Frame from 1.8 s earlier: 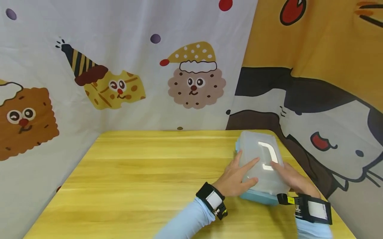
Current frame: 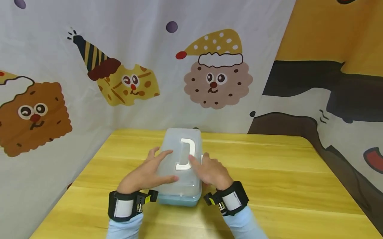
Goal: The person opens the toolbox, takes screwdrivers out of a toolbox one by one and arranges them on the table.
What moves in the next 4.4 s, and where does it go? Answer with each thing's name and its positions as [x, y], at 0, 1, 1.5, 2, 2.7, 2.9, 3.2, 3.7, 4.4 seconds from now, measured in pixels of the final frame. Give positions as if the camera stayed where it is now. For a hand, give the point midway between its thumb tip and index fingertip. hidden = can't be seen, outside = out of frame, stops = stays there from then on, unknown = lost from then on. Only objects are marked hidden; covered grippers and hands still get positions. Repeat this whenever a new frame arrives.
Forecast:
left hand: [177, 165] [180, 161] [179, 161] [179, 161] [181, 160] [180, 161] [181, 160] [182, 160] [181, 155]
right hand: [198, 159] [196, 153] [196, 156] [202, 157] [215, 164] [216, 164] [209, 161] [201, 163] [194, 148]

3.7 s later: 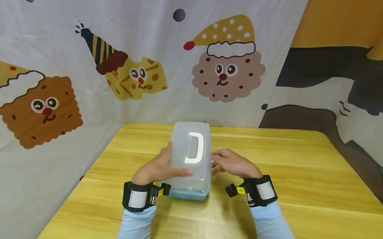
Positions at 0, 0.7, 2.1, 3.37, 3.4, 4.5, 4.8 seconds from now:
blue toolbox with clear lid: [190, 160] [187, 163] [184, 164] [181, 164] stops
left hand: [190, 155] [189, 151] [128, 150] [136, 153] stops
right hand: [209, 158] [202, 143] [203, 147] [187, 178] [187, 178] [194, 167] [200, 169]

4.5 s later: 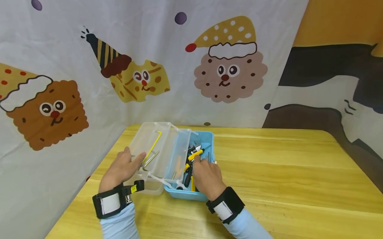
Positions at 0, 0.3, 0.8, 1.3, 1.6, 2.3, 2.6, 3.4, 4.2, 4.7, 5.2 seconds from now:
yellow-handled screwdriver: [197, 164] [199, 163] [244, 140] [262, 151] [260, 160] [260, 164] stops
yellow-handled screwdriver: [186, 167] [186, 167] [186, 167] [186, 167] [186, 167] [186, 167] [186, 167] hidden [186, 176] [189, 172] [192, 168]
right hand: [197, 168] [203, 169] [239, 141] [268, 158] [264, 166] [253, 151] [217, 154] [185, 172] [187, 181] [192, 173] [191, 164]

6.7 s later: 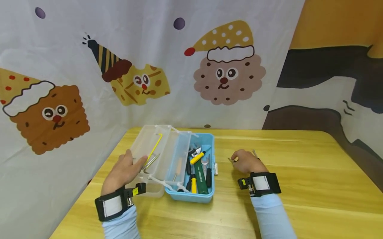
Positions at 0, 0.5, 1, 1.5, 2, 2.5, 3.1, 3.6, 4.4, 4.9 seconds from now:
yellow-handled screwdriver: [236, 163] [237, 171] stops
right hand: [234, 162] [235, 166] [227, 163] [195, 164] [187, 170] [192, 183] [193, 185] [187, 186] [187, 188] [188, 184]

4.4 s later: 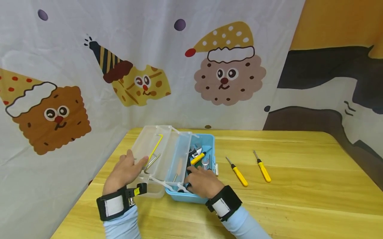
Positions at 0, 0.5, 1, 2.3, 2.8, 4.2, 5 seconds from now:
small black screwdriver: [189, 185] [188, 184] [188, 183] [188, 183] [188, 184] [197, 171] [243, 152]
right hand: [188, 188] [188, 185] [190, 186] [190, 190] [190, 191] [204, 176] [245, 155]

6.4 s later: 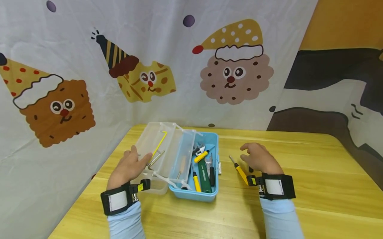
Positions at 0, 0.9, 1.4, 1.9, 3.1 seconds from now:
yellow-handled screwdriver: [204, 155] [204, 155] [194, 159] hidden hidden
right hand: [242, 154] [199, 160] [196, 164] [195, 162] [255, 138]

